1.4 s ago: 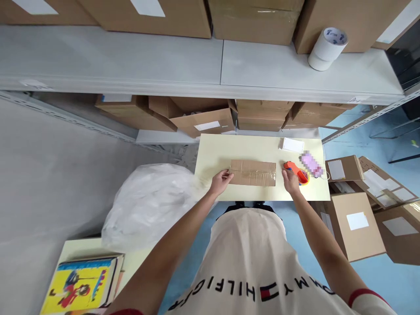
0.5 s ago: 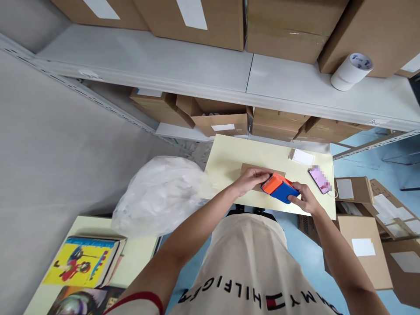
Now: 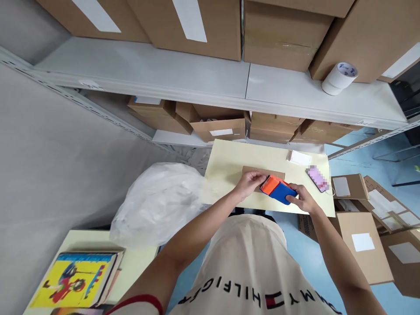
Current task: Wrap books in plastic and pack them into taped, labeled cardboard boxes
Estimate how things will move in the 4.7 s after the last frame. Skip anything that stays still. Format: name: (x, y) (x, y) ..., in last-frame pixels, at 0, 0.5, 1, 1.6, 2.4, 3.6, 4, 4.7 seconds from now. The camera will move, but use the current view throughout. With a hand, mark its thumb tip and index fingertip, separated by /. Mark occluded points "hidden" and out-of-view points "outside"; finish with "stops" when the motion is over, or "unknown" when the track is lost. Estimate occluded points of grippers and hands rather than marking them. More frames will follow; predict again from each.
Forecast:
small cardboard box: (262, 176) (262, 176) (269, 180) (267, 181) (258, 176) (254, 178) (253, 177) (254, 171)
orange and blue tape dispenser: (278, 190) (289, 191) (310, 189) (306, 195) (300, 191) (273, 209) (264, 209) (279, 177)
left hand: (269, 177)/(264, 181) (276, 167)/(277, 177) (302, 171)/(300, 174) (300, 180)/(298, 174) (266, 177)/(276, 162) (274, 182)/(271, 182) (276, 192)/(278, 186) (269, 167)/(271, 161)
right hand: (283, 197)/(286, 196) (295, 199)/(298, 199) (318, 190)/(313, 200) (315, 196)/(307, 204) (311, 191)/(300, 199) (280, 208)/(270, 210) (270, 206)/(262, 208) (289, 173)/(280, 174)

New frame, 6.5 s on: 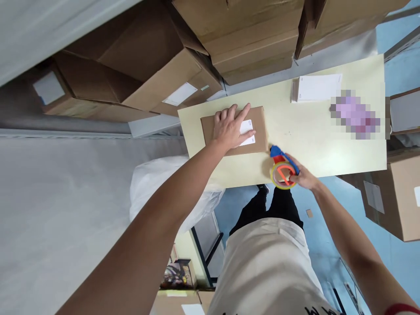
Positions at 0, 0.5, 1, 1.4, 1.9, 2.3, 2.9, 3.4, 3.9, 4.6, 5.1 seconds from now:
small cardboard box: (234, 132) (234, 135) (234, 136) (234, 133) (224, 131) (221, 134) (211, 141) (211, 141) (211, 141) (217, 137) (238, 134)
orange and blue tape dispenser: (283, 167) (270, 126) (276, 152) (275, 170) (274, 125) (276, 174) (297, 158) (292, 124) hidden hidden hidden
left hand: (253, 133)/(247, 104) (251, 141)/(233, 107) (253, 143)/(243, 105) (250, 134)/(228, 101) (259, 142)/(249, 107) unknown
right hand: (288, 177)/(282, 152) (275, 136)/(270, 115) (279, 163)/(274, 139) (278, 181)/(279, 156) (279, 134)/(271, 113) (280, 178)/(271, 156) (312, 176)/(308, 136) (290, 166)/(270, 159) unknown

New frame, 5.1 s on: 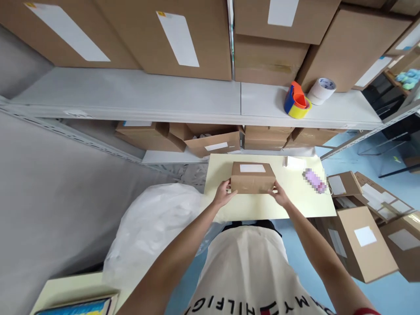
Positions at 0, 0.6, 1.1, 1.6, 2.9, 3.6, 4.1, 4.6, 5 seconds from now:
small cardboard box: (253, 178) (270, 187) stops
white adhesive label: hidden hidden hidden (286, 162) (289, 160) (282, 154) (293, 168) (282, 187) (279, 192)
left hand: (237, 190)/(235, 180) (255, 185)/(251, 190) (262, 186)/(258, 173) unknown
right hand: (268, 189)/(269, 177) (292, 183)/(289, 181) (290, 177)/(290, 173) (286, 174)/(285, 166) (297, 158)/(294, 163) (302, 160)/(301, 149) (302, 167)/(301, 162) (277, 196)/(271, 190) (273, 203)/(266, 199)

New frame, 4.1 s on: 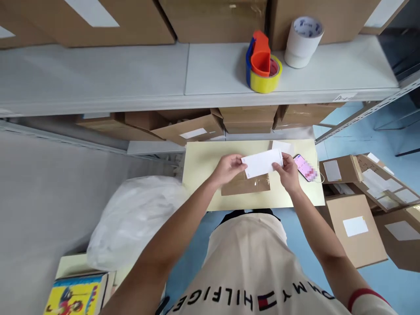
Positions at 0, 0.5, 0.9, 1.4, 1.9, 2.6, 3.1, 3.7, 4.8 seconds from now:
white adhesive label: (262, 163) (238, 190) (230, 198) (215, 201) (214, 198) (239, 193) (244, 201) (217, 192) (204, 168)
label backing paper: hidden hidden hidden hidden hidden hidden hidden (226, 172) (187, 141)
left hand: (252, 166)/(248, 162) (225, 199)/(227, 194) (207, 211)/(215, 206) (215, 220)/(218, 217) (229, 213)/(231, 217) (252, 207)/(253, 211) (236, 202)/(234, 207) (193, 194)/(190, 199) (177, 173)/(172, 161)
right hand: (272, 162)/(276, 154) (234, 199)/(228, 192) (226, 209)/(220, 203) (215, 221)/(220, 215) (223, 219)/(228, 215) (250, 215)/(250, 208) (251, 203)/(254, 202) (231, 192)/(240, 193) (214, 182)/(224, 186)

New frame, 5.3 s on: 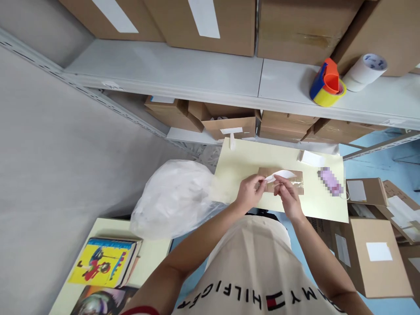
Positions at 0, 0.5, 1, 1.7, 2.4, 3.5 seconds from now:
white adhesive label: (280, 176) (287, 188) (286, 185) (280, 181) stops
left hand: (265, 180)/(266, 182) (275, 185)/(270, 191) (273, 181)/(268, 186) (268, 180)/(261, 172) (273, 183)/(272, 172) unknown
right hand: (281, 185)/(275, 181) (299, 190)/(295, 190) (299, 183)/(295, 184) (289, 182)/(287, 182) (287, 186)/(284, 177) (293, 183)/(301, 179)

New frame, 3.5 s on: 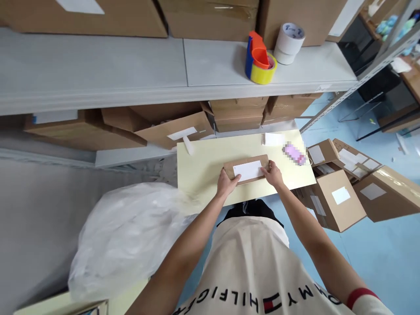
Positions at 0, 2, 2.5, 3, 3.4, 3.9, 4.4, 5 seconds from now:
small cardboard box: (247, 170) (358, 159) (351, 155) (349, 158) (353, 160) (360, 157) (340, 174) (331, 175)
white adhesive label: (247, 171) (349, 162) (342, 158) (338, 165) (341, 167) (348, 164) (340, 167) (323, 171)
wide cardboard box with white label: (338, 200) (338, 200) (345, 192) (356, 190) (356, 190) (356, 190) (356, 190) hidden
right hand: (261, 167)/(268, 161) (360, 163)/(363, 156) (350, 154)/(349, 151) (349, 157)/(347, 156) (351, 162)/(349, 160) (360, 162)/(357, 160) (350, 179)/(347, 180) (330, 175)/(339, 176)

